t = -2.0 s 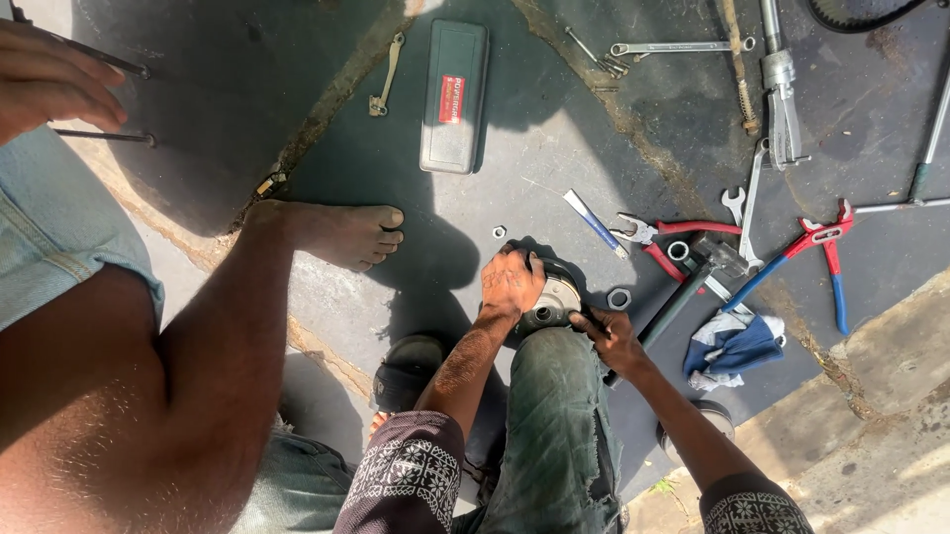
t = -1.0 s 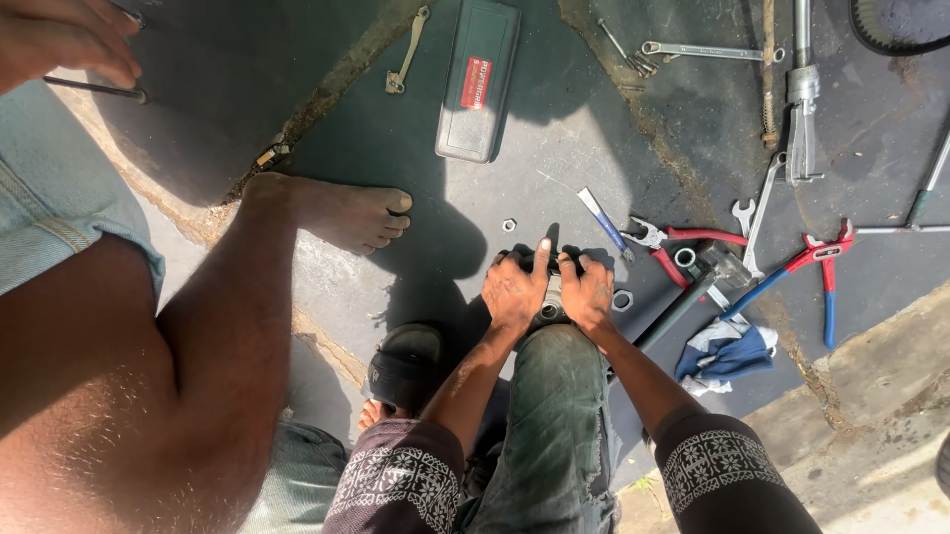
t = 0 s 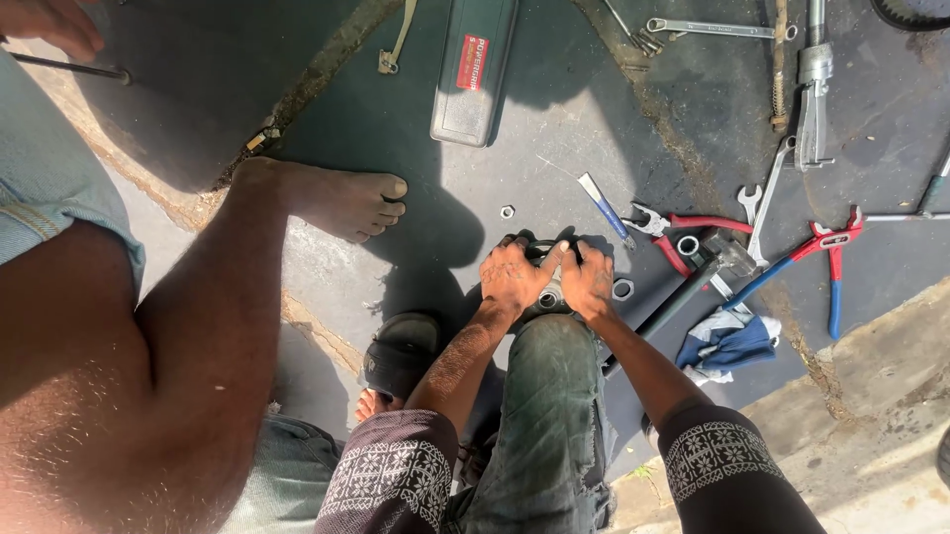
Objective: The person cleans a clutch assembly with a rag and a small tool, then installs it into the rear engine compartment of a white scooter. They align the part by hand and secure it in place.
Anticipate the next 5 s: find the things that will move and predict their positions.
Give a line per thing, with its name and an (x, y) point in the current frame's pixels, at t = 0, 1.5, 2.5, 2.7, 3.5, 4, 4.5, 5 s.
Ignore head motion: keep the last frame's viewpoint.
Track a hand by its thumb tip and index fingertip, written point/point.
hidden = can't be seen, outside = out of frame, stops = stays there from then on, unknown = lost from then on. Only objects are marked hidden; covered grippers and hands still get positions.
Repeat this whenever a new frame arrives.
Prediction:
large thin steel nut: (623, 289) (623, 289) (623, 289) (623, 289) (612, 291) (601, 279) hidden hidden
left hand: (564, 248)/(528, 258) (553, 251)/(537, 254) (547, 244)/(537, 258) (550, 252)/(544, 249) (553, 244)/(541, 245) (554, 244)/(540, 246) (556, 241)/(542, 241) (557, 239)/(541, 236)
right hand: (567, 250)/(580, 242) (569, 261)/(570, 256) (555, 232)/(554, 254) (557, 234)/(557, 252) (606, 305)/(600, 272) (597, 292)/(601, 261) (585, 301)/(547, 295) (583, 305)/(543, 293)

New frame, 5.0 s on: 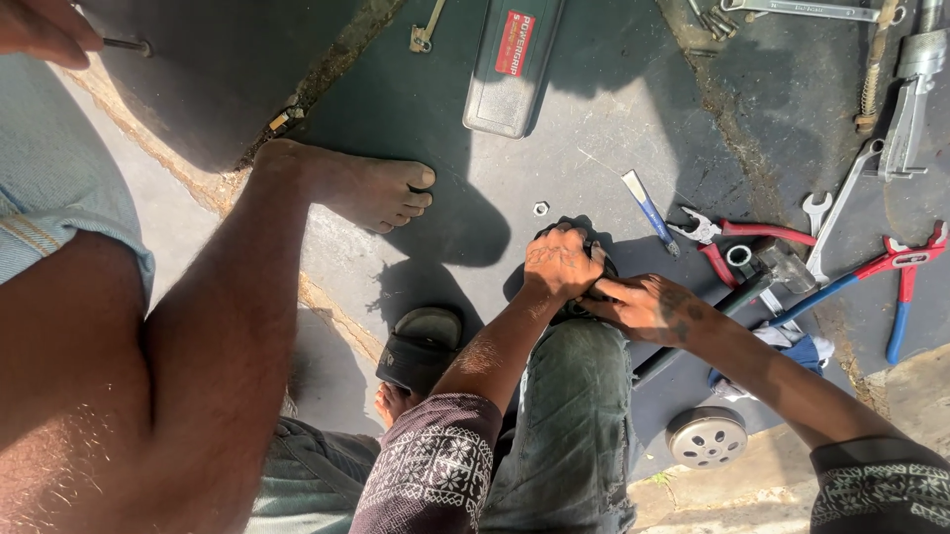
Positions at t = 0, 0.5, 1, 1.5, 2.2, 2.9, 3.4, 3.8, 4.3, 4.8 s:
right hand: (622, 318)/(579, 303) (614, 316)/(572, 307) (611, 311)/(570, 301) (602, 312)/(564, 299) (606, 310)/(571, 302) (615, 305)/(566, 295) (612, 312)/(588, 305) (621, 311)/(574, 298) (589, 306)/(566, 299) (589, 308)/(578, 302)

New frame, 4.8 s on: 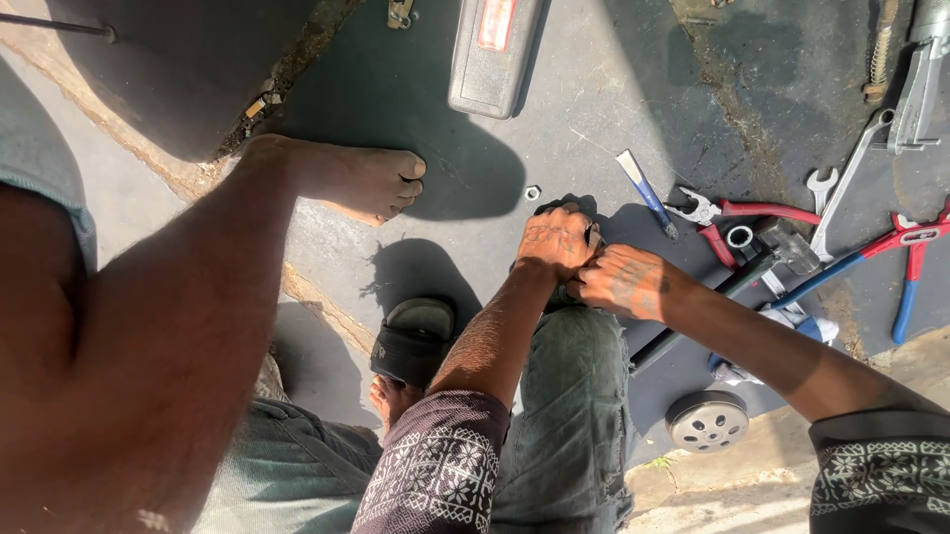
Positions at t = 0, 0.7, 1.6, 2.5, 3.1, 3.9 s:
round metal clutch assembly: (568, 268) (568, 262) (572, 273) (577, 285) (571, 283) (578, 286)
left hand: (597, 229)/(584, 226) (595, 234)/(580, 232) (597, 243)/(581, 236) (595, 247)/(581, 241) (587, 245)/(579, 241) (603, 240)/(613, 219)
right hand: (594, 295)/(583, 290) (619, 308)/(546, 292) (603, 298)/(564, 301) (653, 233)/(660, 218) (635, 253)/(619, 253) (592, 227)/(605, 240)

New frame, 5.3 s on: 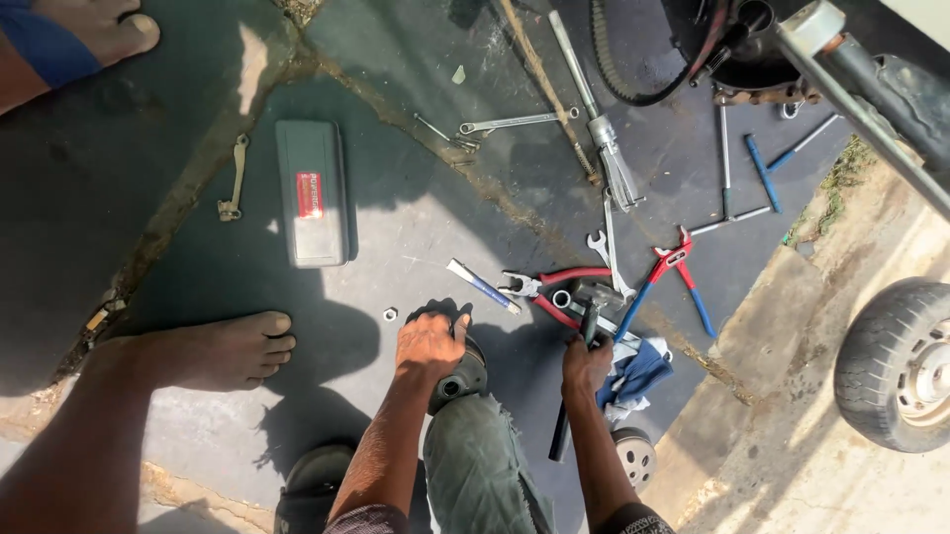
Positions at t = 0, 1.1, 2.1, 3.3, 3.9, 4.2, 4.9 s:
round metal clutch assembly: (453, 369) (459, 355) (447, 341) (441, 344) (441, 339) stops
large thin steel nut: (450, 387) (450, 387) (450, 387) hidden (436, 361) stops
dark-handled club hammer: (583, 341) (499, 397) (487, 364) (441, 299) stops
left hand: (472, 315)/(453, 326) (470, 304)/(459, 319) (453, 288)/(442, 303) stops
right hand: (581, 331)/(599, 333) (535, 405)/(524, 384) (531, 376)/(529, 368) (479, 356)/(445, 359) (475, 356)/(445, 354) (472, 358)/(439, 353) (473, 352)/(432, 355)

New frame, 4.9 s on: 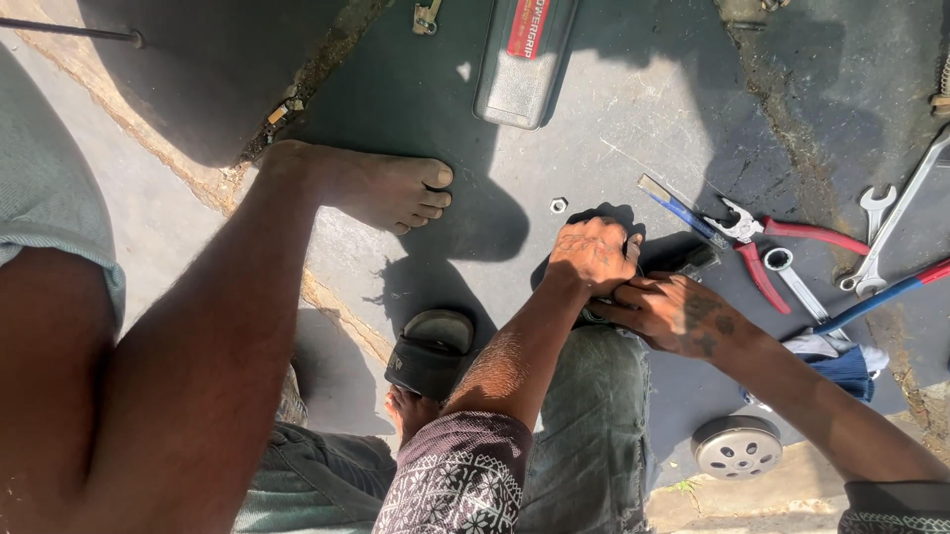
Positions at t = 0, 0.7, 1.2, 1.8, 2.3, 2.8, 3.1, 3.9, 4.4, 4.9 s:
right hand: (636, 318)/(588, 304) (625, 312)/(597, 302) (625, 314)/(600, 299) (632, 311)/(575, 304) (621, 313)/(587, 302) (628, 315)/(619, 308) (627, 315)/(592, 299) (635, 311)/(594, 299) (615, 302)/(609, 299) (615, 308)/(568, 305)

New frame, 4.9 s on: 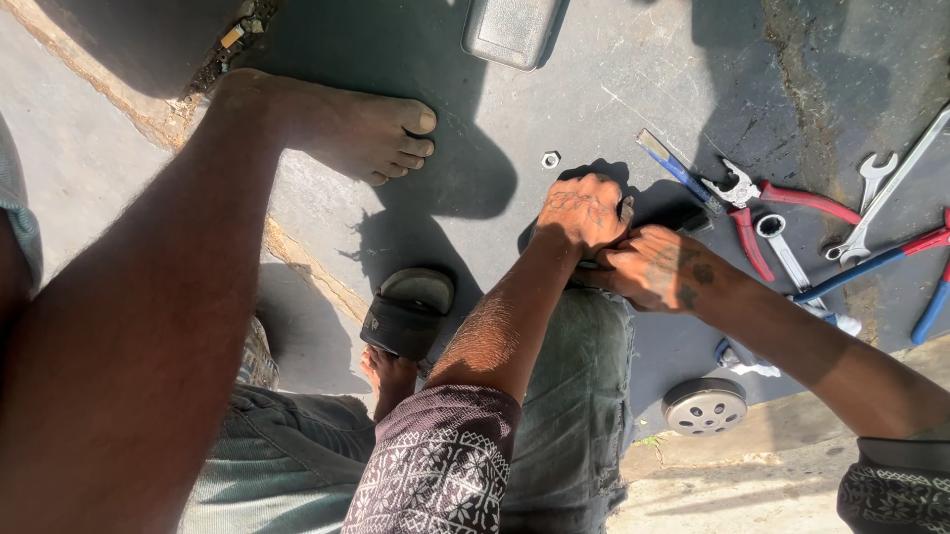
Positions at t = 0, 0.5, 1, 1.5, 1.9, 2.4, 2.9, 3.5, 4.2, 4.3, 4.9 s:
round metal clutch assembly: (591, 252) (590, 253) (588, 256) (588, 256) (589, 257) (588, 258) (586, 261) (585, 256) (586, 257) (586, 257) (597, 273)
dark-handled club hammer: (683, 218) (683, 218) (683, 218) (683, 218) (683, 218) (683, 218) (683, 218) (683, 218) (683, 218) (683, 218) (696, 269)
left hand: (631, 202)/(608, 209) (629, 202)/(608, 206) (628, 203)/(608, 205) (630, 201)/(607, 206) (632, 204)/(610, 208) (631, 210)/(609, 209) (627, 210)/(606, 209) (632, 201)/(608, 199) (632, 205)/(608, 202) (633, 205)/(608, 203) (631, 222)/(609, 218)
right hand: (613, 280)/(563, 277) (596, 278)/(583, 269) (632, 282)/(604, 269) (616, 276)/(596, 273) (619, 292)/(606, 281) (621, 282)/(566, 276) (614, 277)/(579, 280) (621, 286)/(630, 289) (629, 270)/(568, 280) (623, 275)/(565, 280) (679, 290)/(717, 263)

